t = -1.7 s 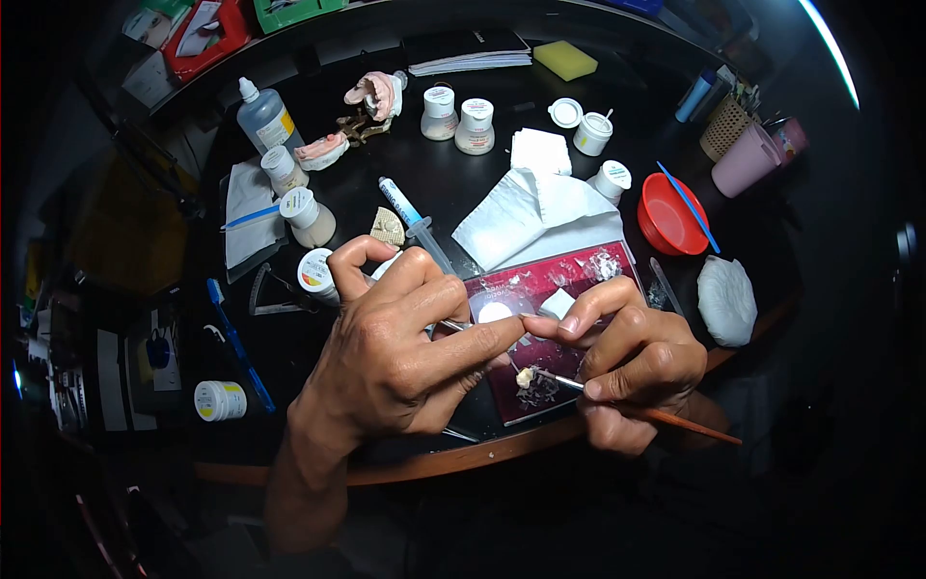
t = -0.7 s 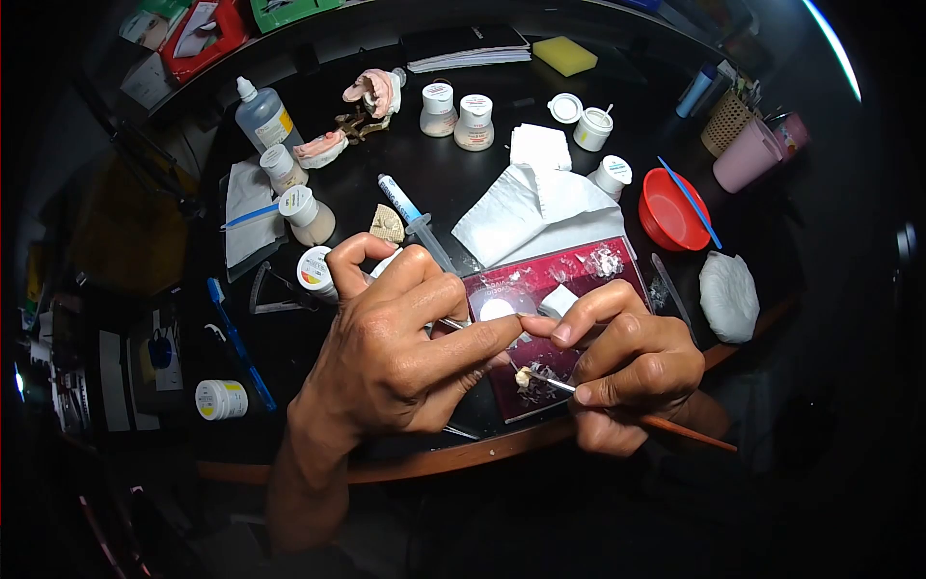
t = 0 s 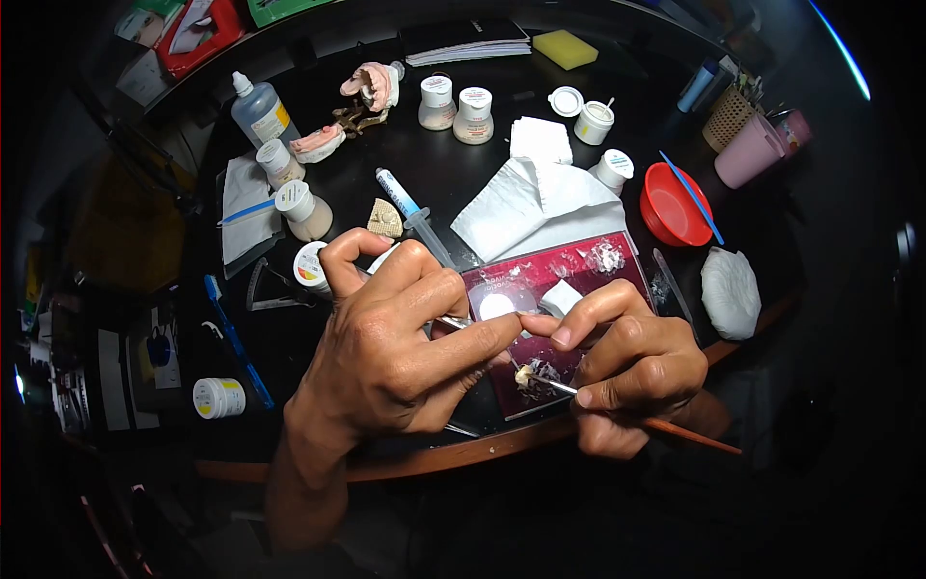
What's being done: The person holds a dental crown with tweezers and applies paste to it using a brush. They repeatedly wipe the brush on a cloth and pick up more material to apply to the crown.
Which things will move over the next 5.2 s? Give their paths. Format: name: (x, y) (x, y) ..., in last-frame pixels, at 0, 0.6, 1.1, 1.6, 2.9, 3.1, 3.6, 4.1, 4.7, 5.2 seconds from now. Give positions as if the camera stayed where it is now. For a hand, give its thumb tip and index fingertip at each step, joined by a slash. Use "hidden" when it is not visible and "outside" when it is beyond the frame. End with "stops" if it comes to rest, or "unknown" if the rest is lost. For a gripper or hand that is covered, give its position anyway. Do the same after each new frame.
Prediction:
thin brush with orange-brown handle: (641, 420) (641, 420) (641, 427) (639, 426) (642, 413) (641, 415) (640, 395) (637, 401) (637, 422) (637, 423)
metal tweezers: (450, 321) (450, 321) (451, 323) (451, 322) (448, 320) (446, 320) (439, 322) (431, 321) (444, 319) (444, 319)
right hand: (574, 398)/(583, 402) (572, 396)/(585, 401) (563, 403)/(580, 406) (563, 400)/(582, 405) (568, 394)/(589, 397) (569, 396)/(591, 399) (584, 377)/(591, 379) (583, 383)/(590, 379) (566, 394)/(582, 398) (569, 396)/(584, 400)

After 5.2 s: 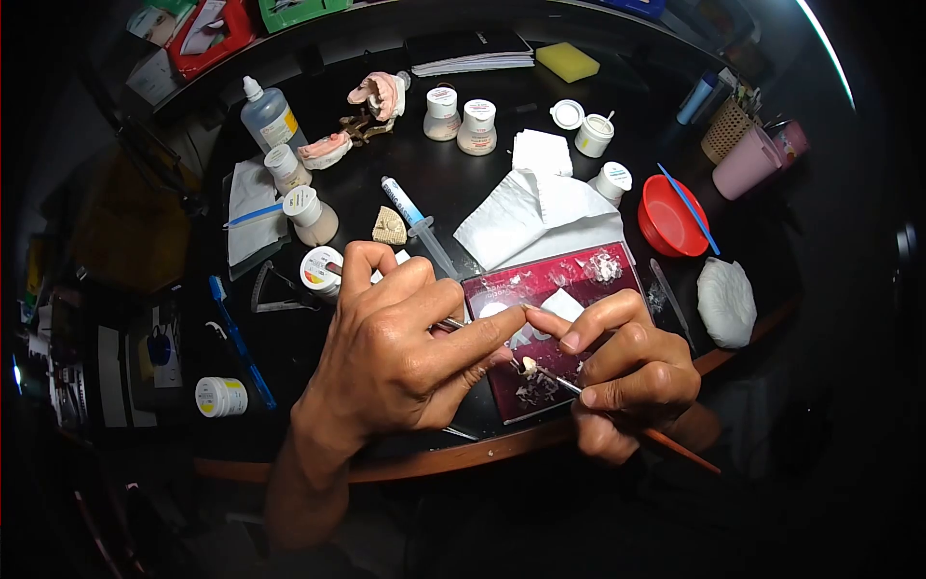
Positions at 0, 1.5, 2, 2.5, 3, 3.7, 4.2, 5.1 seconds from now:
thin brush with orange-brown handle: (632, 424) (632, 439) (650, 420) (639, 399) (633, 395) (745, 274) (762, 261) (760, 363)
metal tweezers: (447, 323) (453, 321) (440, 313) (402, 292) (395, 293) (385, 287) (377, 277) (395, 293)
small ivory dental crown: (528, 365) (529, 366) (531, 333) (499, 273) (483, 263) (451, 238) (447, 230) (463, 238)
left hand: (499, 353)/(514, 319) (496, 354)/(515, 318) (472, 325)/(518, 280) (456, 282)/(473, 243) (447, 283)/(452, 242) (422, 260)/(419, 231) (424, 256)/(425, 230) (442, 265)/(437, 240)
right hand: (567, 398)/(581, 401) (562, 404)/(577, 408) (585, 386)/(607, 388) (588, 359)/(603, 354) (584, 359)/(591, 347) (712, 239)/(711, 234) (732, 244)/(735, 249) (744, 337)/(738, 326)

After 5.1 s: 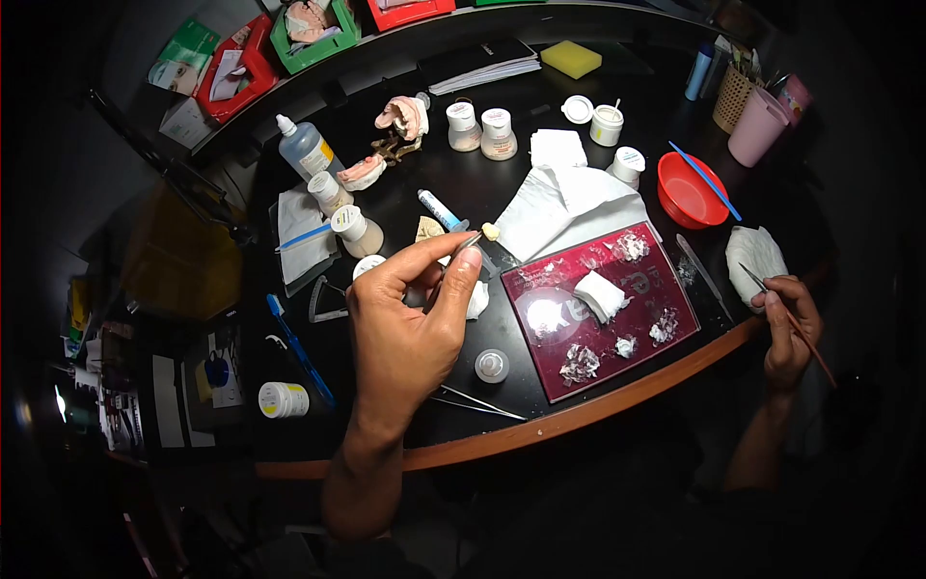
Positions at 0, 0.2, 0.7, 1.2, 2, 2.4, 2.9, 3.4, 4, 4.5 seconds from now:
thin brush with orange-brown handle: (793, 321) (780, 314) (771, 314) (743, 312) (660, 327) (660, 315) (659, 300) (665, 320) (666, 330) (665, 330)
metal tweezers: (437, 284) (436, 286) (439, 289) (440, 291) (487, 284) (487, 285) (487, 287) stops
small ivory dental crown: (491, 230) (490, 232) (497, 236) (498, 237) hidden hidden hidden (553, 319) stops
left hand: (475, 255)/(469, 235) (475, 257)/(466, 236) (477, 261)/(470, 238) (475, 263)/(472, 237) (508, 309)/(521, 283) (576, 242)/(564, 223) (509, 303)/(521, 273) (504, 308)/(535, 291) (505, 316)/(534, 301) (505, 315)/(536, 299)
right hand: (774, 297)/(766, 286) (760, 285)/(747, 276) (751, 289)/(739, 277) (717, 294)/(710, 279) (612, 346)/(612, 322) (582, 341)/(560, 321) (615, 306)/(616, 287) (606, 325)/(617, 319) (600, 332)/(621, 327) (601, 333)/(623, 328)

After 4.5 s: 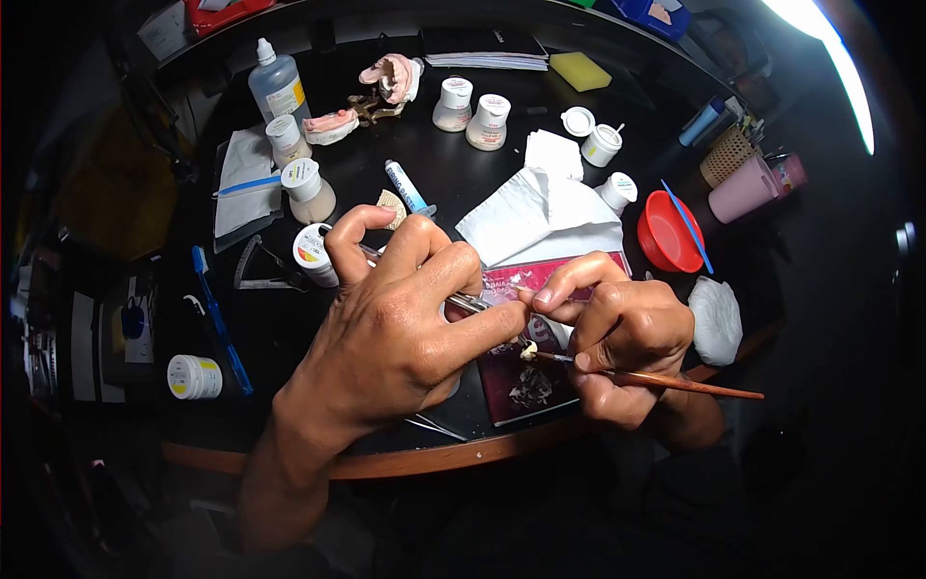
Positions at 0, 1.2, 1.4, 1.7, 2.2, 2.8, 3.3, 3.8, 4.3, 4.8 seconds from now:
thin brush with orange-brown handle: (650, 378) (647, 378) (647, 378) (650, 378) (646, 375) (733, 235) (777, 335) (772, 368) (730, 394) (601, 441)
metal tweezers: (459, 298) (463, 307) (463, 308) (463, 308) (464, 309) (443, 289) (443, 286) (458, 302) (456, 309) (451, 309)
small ivory dental crown: (528, 350) (526, 348) (526, 349) (525, 350) (527, 352) (521, 333) (528, 333) (551, 343) (546, 356) (539, 360)
left hand: (472, 328)/(513, 317) (471, 332)/(502, 325) (472, 331)/(502, 325) (473, 333)/(502, 325) (475, 336)/(505, 326) (477, 316)/(507, 288) (477, 316)/(514, 289) (494, 334)/(545, 313) (505, 349)/(539, 315) (512, 354)/(529, 312)
right hand: (579, 368)/(606, 368) (577, 364)/(605, 367) (576, 363)/(606, 366) (576, 365)/(607, 368) (577, 365)/(604, 366) (689, 227)/(692, 235) (748, 310)/(751, 309) (756, 343)/(756, 348) (696, 384)/(709, 368) (546, 450)/(548, 432)

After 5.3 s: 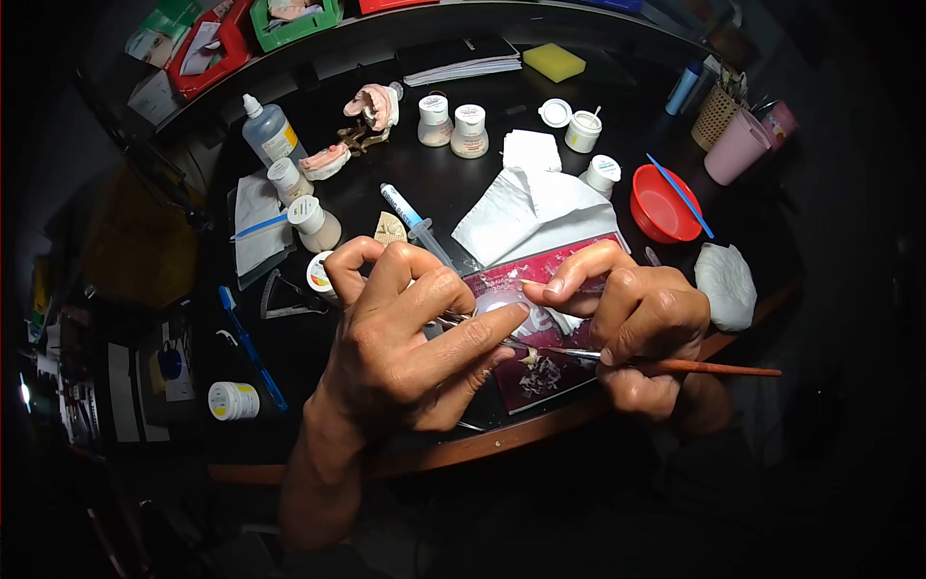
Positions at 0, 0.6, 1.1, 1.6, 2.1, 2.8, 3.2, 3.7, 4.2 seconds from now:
thin brush with orange-brown handle: (658, 363) (657, 364) (658, 376) (658, 375) (649, 302) (635, 298) (639, 300) (643, 303) (634, 419)
metal tweezers: (450, 320) (451, 324) (450, 324) (450, 323) (460, 343) (455, 342) (457, 328) (444, 318) (436, 292)
small ivory dental crown: (531, 356) (531, 362) (535, 364) (534, 366) (533, 370) (530, 373) (527, 369) (524, 363) (509, 328)
left hand: (499, 355)/(516, 309) (503, 360)/(512, 317) (506, 358)/(517, 328) (507, 363)/(514, 320) (503, 355)/(506, 339) (506, 361)/(507, 334) (499, 357)/(505, 332) (494, 349)/(503, 324) (465, 314)/(476, 290)
right hand: (601, 363)/(611, 361) (596, 366)/(615, 360) (585, 375)/(622, 371) (583, 372)/(620, 367) (599, 318)/(611, 314) (592, 313)/(596, 314) (593, 311)/(595, 316) (602, 312)/(606, 307) (580, 393)/(597, 398)

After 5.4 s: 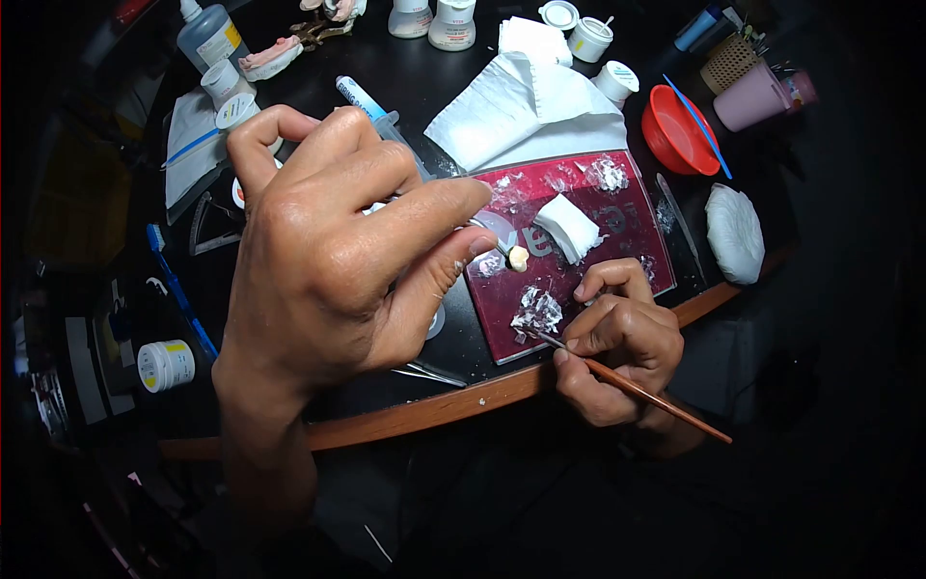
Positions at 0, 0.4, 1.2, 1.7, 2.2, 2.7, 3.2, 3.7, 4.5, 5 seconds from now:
thin brush with orange-brown handle: (628, 385) (640, 390) (689, 344) (688, 352) (687, 353) (685, 354) (684, 354) (682, 356) (686, 345) (684, 346)
metal tweezers: (405, 207) (405, 207) (414, 220) (418, 234) (422, 234) stops
small ivory dental crown: (518, 258) (521, 260) (531, 301) (528, 317) (528, 321) stops
left hand: (448, 237)/(465, 198) (465, 241)/(482, 202) (486, 272)/(519, 232) (476, 289)/(505, 258) (478, 290)/(504, 259) (485, 295)/(502, 267) (484, 298)/(496, 269) (486, 297)/(493, 270) (495, 300)/(504, 264) (492, 301)/(504, 267)
right hand: (565, 358)/(584, 356) (571, 358)/(591, 360) (610, 331)/(624, 327) (596, 337)/(623, 342) (593, 337)/(621, 342) (593, 342)/(619, 348) (596, 340)/(624, 347) (596, 341)/(621, 349) (605, 330)/(631, 336) (605, 334)/(631, 341)

